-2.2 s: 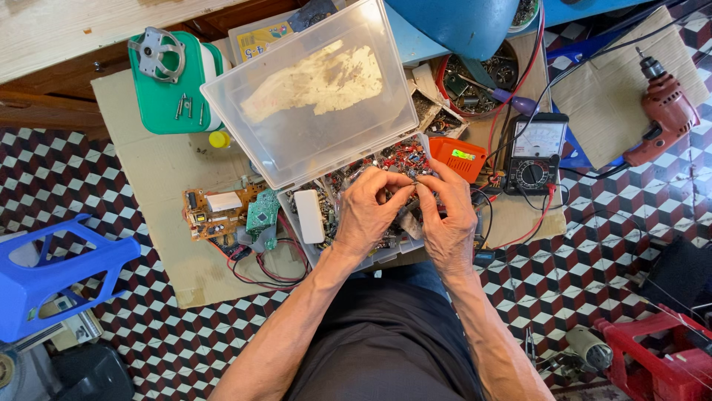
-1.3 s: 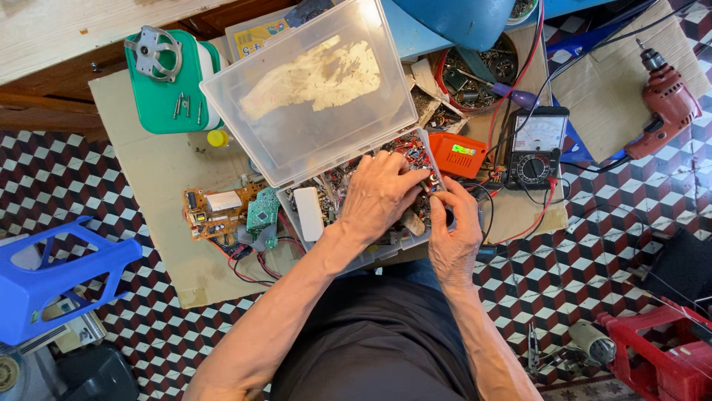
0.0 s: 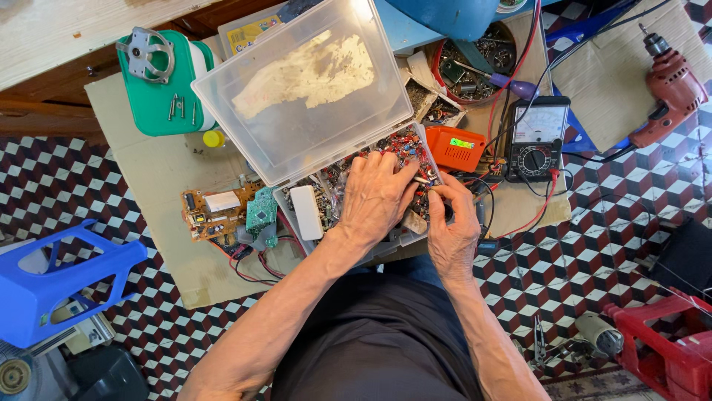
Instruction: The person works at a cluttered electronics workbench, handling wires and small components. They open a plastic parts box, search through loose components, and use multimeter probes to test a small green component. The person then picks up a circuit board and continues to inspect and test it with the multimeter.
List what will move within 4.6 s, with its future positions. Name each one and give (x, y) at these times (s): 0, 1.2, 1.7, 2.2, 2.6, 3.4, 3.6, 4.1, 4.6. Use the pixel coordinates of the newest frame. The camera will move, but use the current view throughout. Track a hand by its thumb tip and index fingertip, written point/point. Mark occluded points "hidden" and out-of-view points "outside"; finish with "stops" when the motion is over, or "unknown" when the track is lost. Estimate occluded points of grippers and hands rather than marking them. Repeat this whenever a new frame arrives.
left hand: (414, 186)/(414, 165) (413, 172)/(412, 154) (412, 175)/(408, 162) (415, 174)/(414, 160) (415, 176)/(415, 165) (420, 172)/(423, 156) (421, 173)/(424, 157) (421, 175)/(424, 159) (429, 179)/(432, 162)
right hand: (432, 194)/(435, 187) (430, 194)/(434, 187) (430, 193)/(435, 186) (431, 191)/(435, 184) (432, 191)/(437, 184) (437, 189)/(443, 180) (439, 191)/(444, 182) (455, 212)/(461, 203) (469, 210)/(473, 198)

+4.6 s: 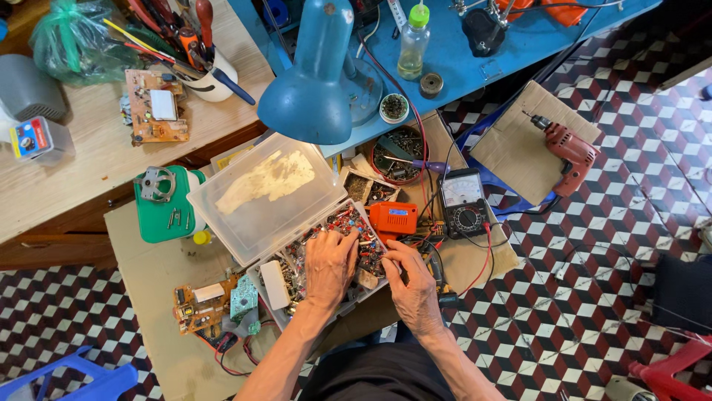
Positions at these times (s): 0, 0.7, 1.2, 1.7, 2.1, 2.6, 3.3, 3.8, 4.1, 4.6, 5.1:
small white cup of screws: (394, 108) (394, 108) (392, 109) (397, 107) (454, 65) (459, 70) stops
red and black power cable: (422, 128) (422, 128) (422, 128) (422, 128) (422, 128) (422, 128) (437, 103) (418, 113) (412, 103) (417, 96) (410, 110)
left hand: (356, 244)/(356, 230) (351, 234)/(345, 233) (354, 239)/(347, 235) (357, 241)/(349, 237) (357, 242)/(349, 238) (359, 242)/(350, 237) (358, 242)/(351, 238) (358, 244)/(352, 240) (358, 246)/(350, 241) (359, 248)/(352, 243) (355, 253)/(348, 246)
right hand: (388, 263)/(390, 253) (382, 234)/(383, 224) (401, 129)/(413, 109) (389, 121)/(400, 83) (441, 80)/(462, 51) (453, 86)/(471, 46) (441, 111)/(444, 114) (426, 116)/(430, 113) (411, 113)/(409, 106) (415, 112)/(417, 103) (361, 140)/(368, 143)

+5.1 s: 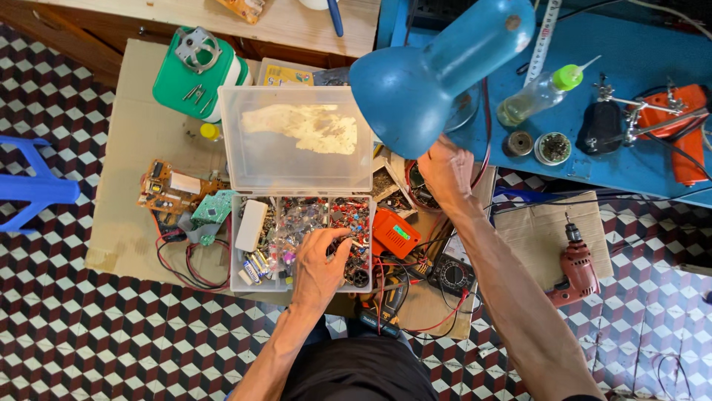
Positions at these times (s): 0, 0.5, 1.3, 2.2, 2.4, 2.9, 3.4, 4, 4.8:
red and black power cable: (487, 150) (478, 156) (486, 168) stops
left hand: (348, 243)/(345, 232) (335, 243)/(336, 233) (320, 218)/(320, 208) (335, 242)/(335, 234) (331, 236)/(329, 228) (331, 229)/(329, 215) (343, 249)/(347, 236) (338, 249)/(342, 233) (339, 247)/(342, 229)
right hand: (423, 144)/(427, 151) (432, 154)/(430, 155) (367, 241)/(373, 231) (349, 222)/(354, 211) (349, 224)/(355, 215) (351, 229)/(356, 220) (361, 237)/(361, 227) (361, 236)/(352, 217) (365, 242)/(361, 225)

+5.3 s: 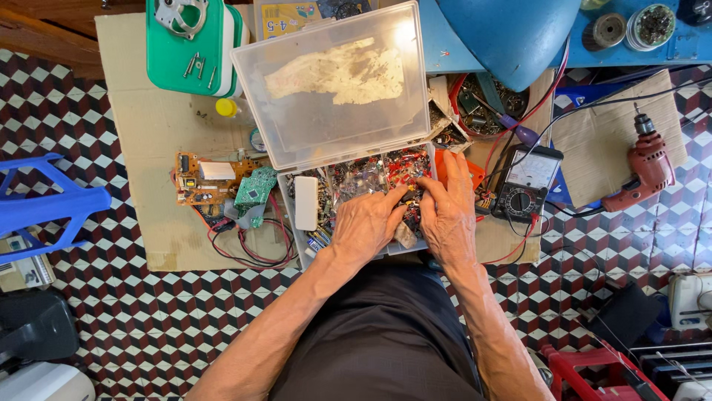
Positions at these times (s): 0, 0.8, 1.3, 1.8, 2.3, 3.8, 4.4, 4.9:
left hand: (404, 210)/(404, 190) (405, 205)/(404, 186) (403, 190)/(402, 178) (407, 186)/(399, 186) (406, 185)/(405, 175) (407, 183)/(405, 174) stops
right hand: (428, 194)/(421, 180) (431, 199)/(420, 182) (429, 199)/(421, 179) (428, 196)/(423, 180) (429, 198)/(423, 181) (431, 197)/(424, 180) (431, 197)/(425, 180) (442, 184)/(437, 172)

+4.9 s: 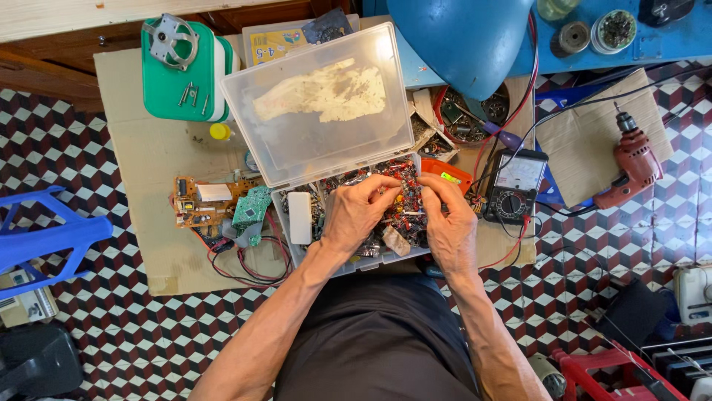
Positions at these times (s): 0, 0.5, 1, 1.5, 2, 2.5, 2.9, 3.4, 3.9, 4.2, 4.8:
tiny electronic component: (402, 185) (412, 164) (425, 137) (440, 133) (431, 131) (424, 127) (426, 130) (439, 126) (438, 127) (439, 129) (441, 132)
left hand: (396, 192)/(395, 183) (404, 173)/(403, 161) (414, 151)/(422, 136) (425, 148)/(439, 132) (414, 136)/(431, 131) (409, 130)/(418, 134) (412, 128)/(418, 135) (422, 126)/(438, 132) (418, 131)/(436, 131) (420, 140)/(434, 129) (417, 145)/(436, 132)
right hand: (426, 191)/(421, 180) (424, 167)/(415, 166) (437, 142)/(430, 139) (449, 146)/(443, 141) (439, 147)/(439, 136) (429, 140)/(428, 135) (431, 141)/(420, 138) (447, 143)/(440, 134) (448, 142)/(442, 133) (449, 142)/(440, 132) (454, 147)/(445, 140)

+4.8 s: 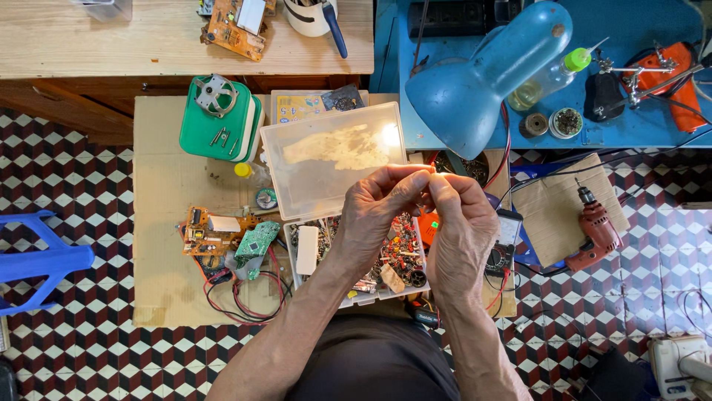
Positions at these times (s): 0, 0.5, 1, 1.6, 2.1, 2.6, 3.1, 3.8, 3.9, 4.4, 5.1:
tiny electronic component: (433, 172) (410, 216) (391, 246) (402, 278) (380, 298) (460, 332) outside (481, 306) (471, 295) (439, 241) (436, 228)
red and black multimeter probes: hidden hidden (439, 265) (439, 265) (442, 277) (490, 321) (555, 388) (563, 376) (546, 358) (467, 314) (456, 285)
left hand: (416, 178)/(429, 173) (394, 222)/(405, 216) (382, 248)/(385, 247) (392, 281)/(395, 279) (374, 305)/(377, 300) (451, 336)/(456, 331) outside (473, 317)/(471, 301) (460, 302)/(459, 288) (426, 245)/(429, 237) (426, 232)/(426, 222)
right hand: (443, 182)/(435, 178) (416, 225)/(408, 225) (398, 254)/(389, 251) (407, 286)/(398, 283) (435, 281)/(463, 266) (488, 332)/(477, 322) (571, 395)/(530, 368) (552, 366)/(529, 348) (536, 352)/(514, 336) (460, 315)/(446, 293) (450, 289)/(435, 273)

